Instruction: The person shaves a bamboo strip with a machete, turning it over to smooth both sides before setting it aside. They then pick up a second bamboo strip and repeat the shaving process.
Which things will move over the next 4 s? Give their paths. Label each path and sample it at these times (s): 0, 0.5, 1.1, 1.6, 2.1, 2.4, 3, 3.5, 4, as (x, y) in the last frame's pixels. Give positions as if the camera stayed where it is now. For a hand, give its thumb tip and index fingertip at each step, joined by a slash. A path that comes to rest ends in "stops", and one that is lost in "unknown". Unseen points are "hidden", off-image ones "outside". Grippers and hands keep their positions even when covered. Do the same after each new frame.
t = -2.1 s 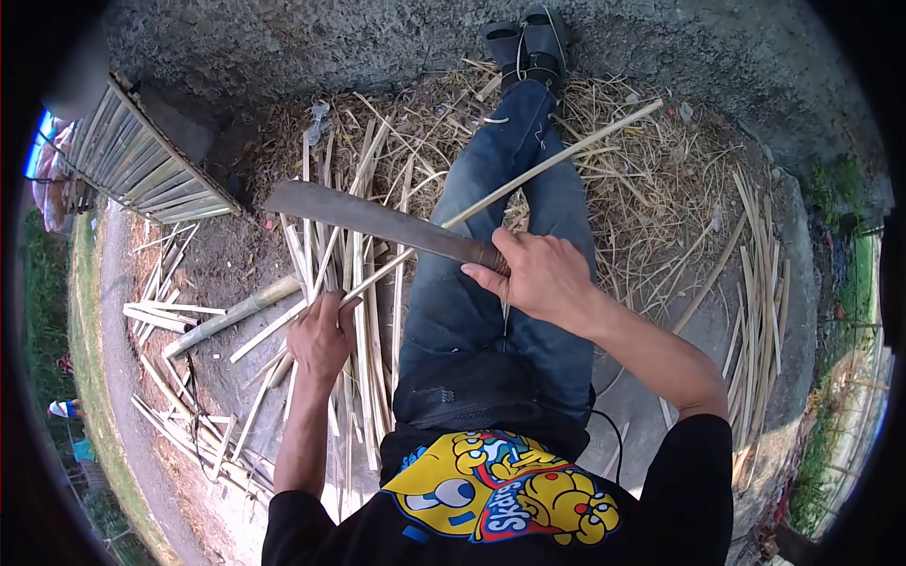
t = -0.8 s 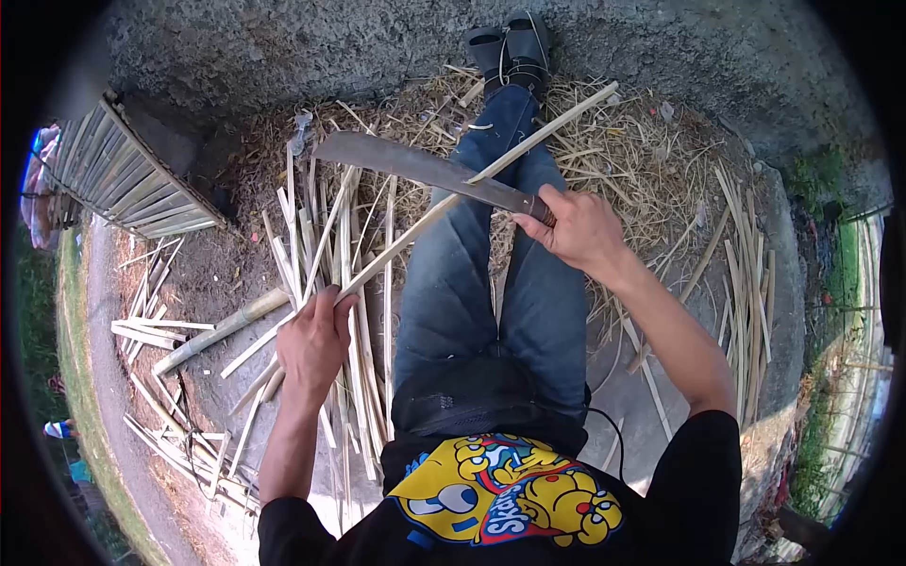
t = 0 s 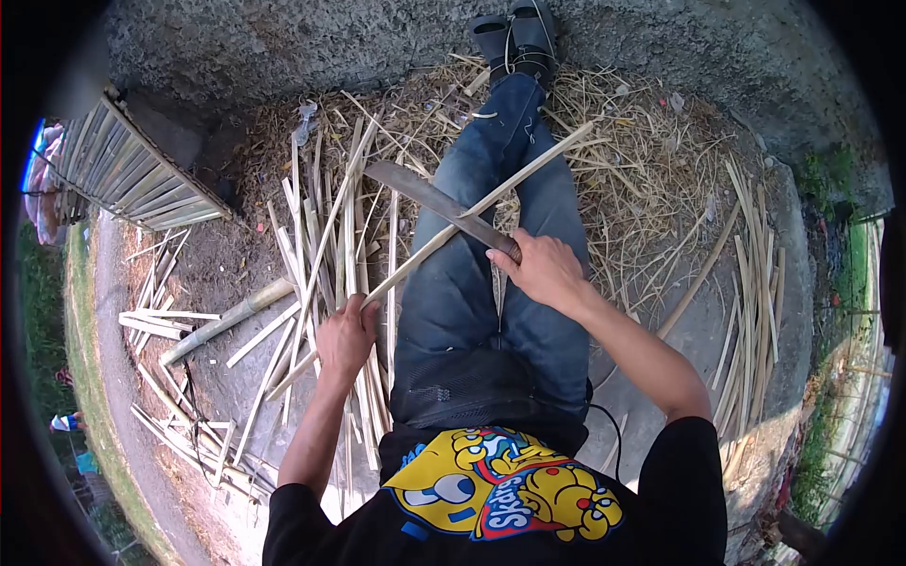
machete with brown wooden handle: (456, 214) (478, 183) (506, 130) (498, 130) (539, 114) (526, 113) (554, 112) (543, 98) (532, 121)
long pale bamboo strip: (436, 243) (439, 245) (438, 239) (433, 239) (429, 246) (421, 243) (431, 239) (418, 236) (414, 239)
left hand: (372, 299)/(361, 305) (383, 306)/(372, 312) (375, 309)/(365, 316) (368, 313)/(360, 313) (360, 313)/(353, 315) (351, 319)/(344, 317) (357, 310)/(353, 308) (344, 303)/(342, 299) (333, 318)/(333, 316)
right hand: (493, 246)/(525, 246) (515, 212)/(544, 206) (540, 164)/(570, 169) (522, 173)/(544, 189) (566, 160)/(591, 171) (546, 153)/(559, 173) (586, 148)/(608, 156) (565, 142)/(574, 164) (571, 163)/(598, 164)

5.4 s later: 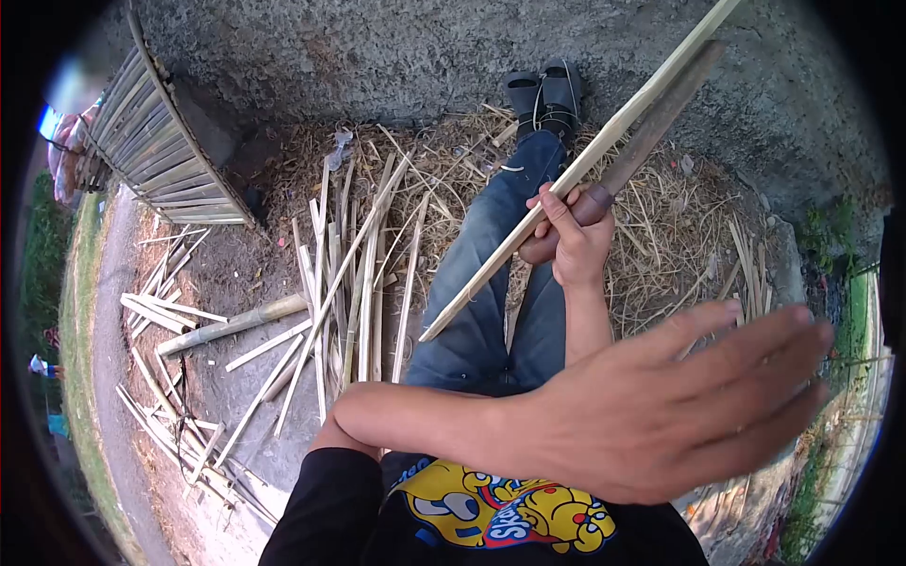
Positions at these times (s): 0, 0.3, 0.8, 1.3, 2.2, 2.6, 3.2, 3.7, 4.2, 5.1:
machete with brown wooden handle: (637, 149) (627, 161) (653, 178) (643, 50) (514, 193) (466, 281) (428, 284) (452, 254) (453, 263) (495, 205)
long pale bamboo strip: (580, 167) (582, 165) (617, 166) (604, 56) (432, 273) (480, 292) (488, 241) (478, 250) stops
right hand: (547, 189)/(553, 195) (543, 192)/(550, 203) (563, 205)/(579, 213) (607, 134)/(620, 128) (557, 253)/(573, 228) (500, 313)/(527, 319) (464, 311)/(494, 306) (482, 282)/(513, 282) (482, 288)/(513, 280) (517, 236)/(545, 235)

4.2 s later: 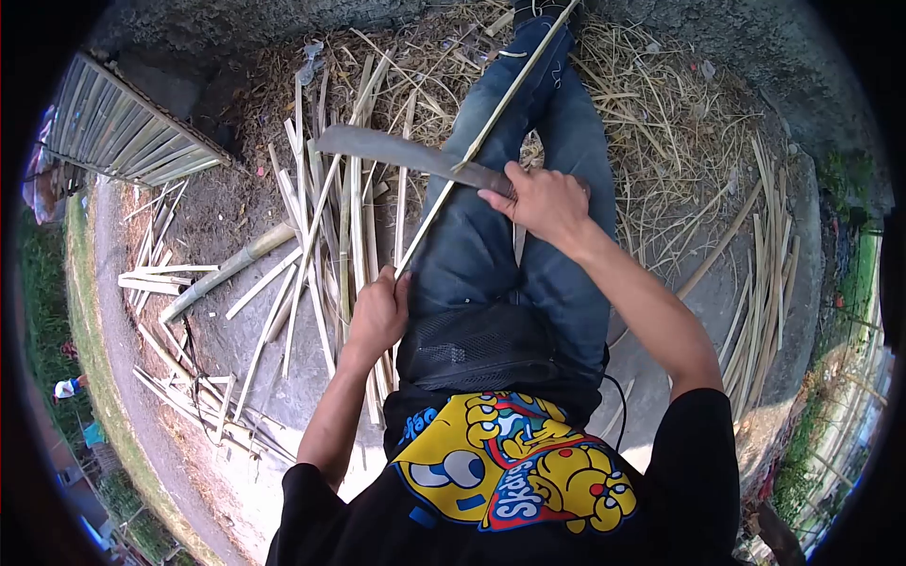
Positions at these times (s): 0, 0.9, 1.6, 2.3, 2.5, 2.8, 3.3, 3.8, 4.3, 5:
machete with brown wooden handle: (446, 166) (493, 94) (444, 180) (480, 99) (464, 143) (518, 64) (455, 156) (523, 44) (531, 52) (460, 177)
long pale bamboo strip: (471, 151) (475, 146) (477, 147) (471, 145) (461, 163) (463, 154) (458, 169) (450, 161) stops
left hand: (405, 271)/(395, 282) (417, 249)/(405, 268) (408, 257)/(396, 270) (394, 268)/(385, 279) (373, 281)/(365, 290) (374, 275)/(366, 285) (353, 290)/(346, 297) (346, 288)/(341, 295) stops
right hand: (484, 193)/(521, 181) (524, 129)/(557, 128) (489, 193)/(523, 181) (507, 140)/(538, 151) (514, 157)/(546, 144) (541, 91)/(566, 110) (497, 174)/(531, 161) (549, 79)/(563, 112) (564, 84)/(595, 91) (487, 193)/(521, 171)

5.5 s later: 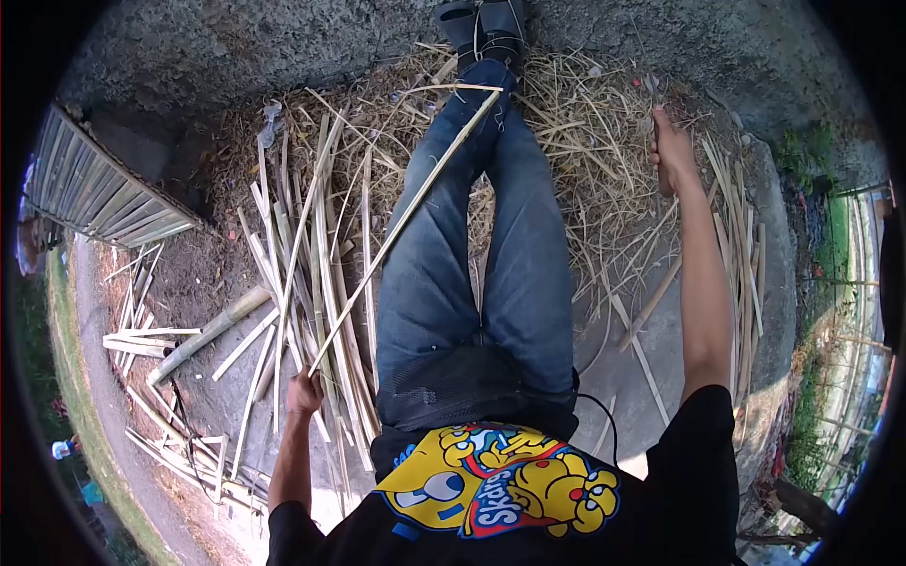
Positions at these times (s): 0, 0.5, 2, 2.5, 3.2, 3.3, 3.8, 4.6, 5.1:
machete with brown wooden handle: (658, 127) (443, 166) (438, 175) (575, 110) (611, 99) (618, 105) (530, 120) (505, 145) (501, 155)
long pale bamboo strip: (399, 226) (399, 227) (393, 249) (396, 236) (393, 243) (400, 235) (411, 212) (425, 210) (422, 215)
left hand: (316, 369)/(313, 373) (313, 351)/(305, 357) (315, 375)/(305, 379) (312, 366)/(313, 386) (305, 372)/(307, 392) (316, 368)/(315, 383) (338, 318)/(325, 331) (339, 303)/(323, 315) (344, 309)/(326, 322)
right hand: (656, 105)/(649, 135) (478, 205)/(504, 204) (485, 201)/(513, 186) (582, 127)/(588, 149) (609, 104)/(624, 133) (621, 119)/(627, 146) (554, 148)/(553, 161) (514, 162)/(526, 185) (505, 177)/(512, 198)

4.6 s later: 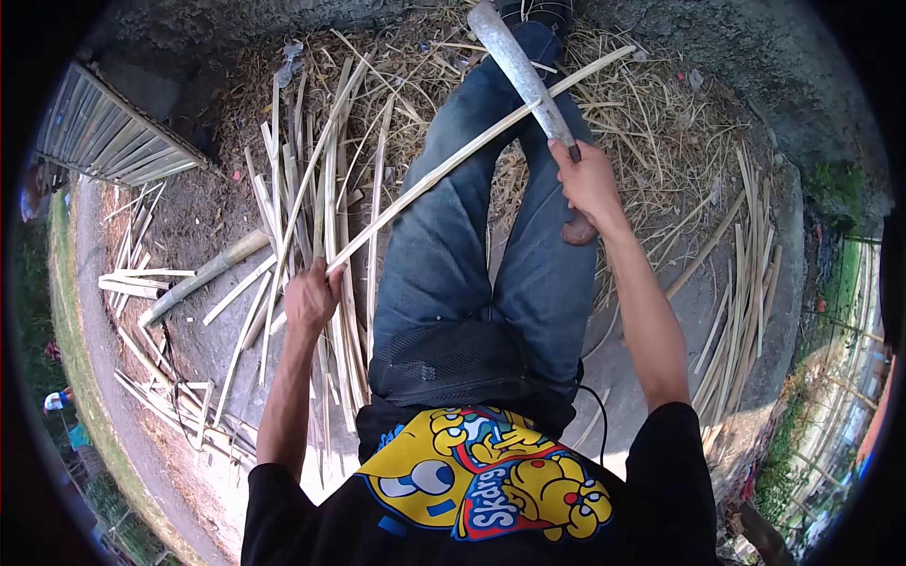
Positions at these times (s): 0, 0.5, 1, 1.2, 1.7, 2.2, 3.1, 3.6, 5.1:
machete with brown wooden handle: (545, 110) (540, 120) (602, 66) (585, 98) (630, 88) outside (698, 178) hidden (882, 249)
long pale bamboo strip: (446, 167) (442, 172) (439, 171) (443, 169) (429, 129) outside (802, 40) (835, 91) (789, 49)
left hand: (340, 257)/(322, 268) (345, 264)/(323, 276) (344, 258)/(320, 270) (354, 271)/(335, 283) (332, 235)/(314, 252) (612, 86)/(597, 54) unknown
right hand: (553, 130)/(561, 157) (541, 144)/(544, 168) (602, 93)/(602, 119) (577, 124)/(578, 150) (624, 106)/(612, 133) outside (669, 195)/(672, 197) (875, 317)/(881, 277) (855, 273)/(871, 225)

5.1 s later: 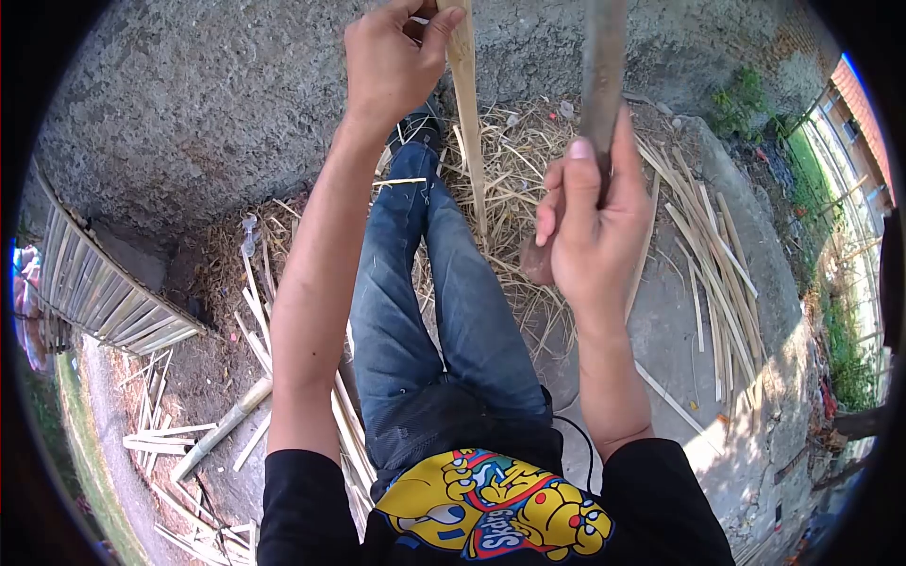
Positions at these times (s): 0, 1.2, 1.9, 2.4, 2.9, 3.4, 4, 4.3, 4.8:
machete with brown wooden handle: (602, 99) (673, 88) (624, 94) (504, 226) (694, 120) (519, 274) (489, 227) (604, 162) (532, 211)
long pale bamboo strip: (463, 71) (474, 98) (463, 100) (445, 101) (454, 103) (439, 96) (448, 99) (452, 108) (446, 111)
left hand: (451, 12)/(446, 19) (468, 10)/(461, 16) (449, 5)/(437, 13) (420, 32)/(410, 44) (432, 13)/(432, 14) (415, 26)/(417, 31) (425, 21)/(422, 22) (418, 28)/(417, 34) (420, 30)/(415, 40)
right hand: (568, 145)/(593, 97) (637, 103)/(654, 48) (577, 122)/(602, 67) (519, 229)/(508, 223) (695, 149)/(642, 136) (522, 277)/(522, 301) (495, 246)/(485, 271) (602, 185)/(553, 207) (545, 233)/(522, 262)

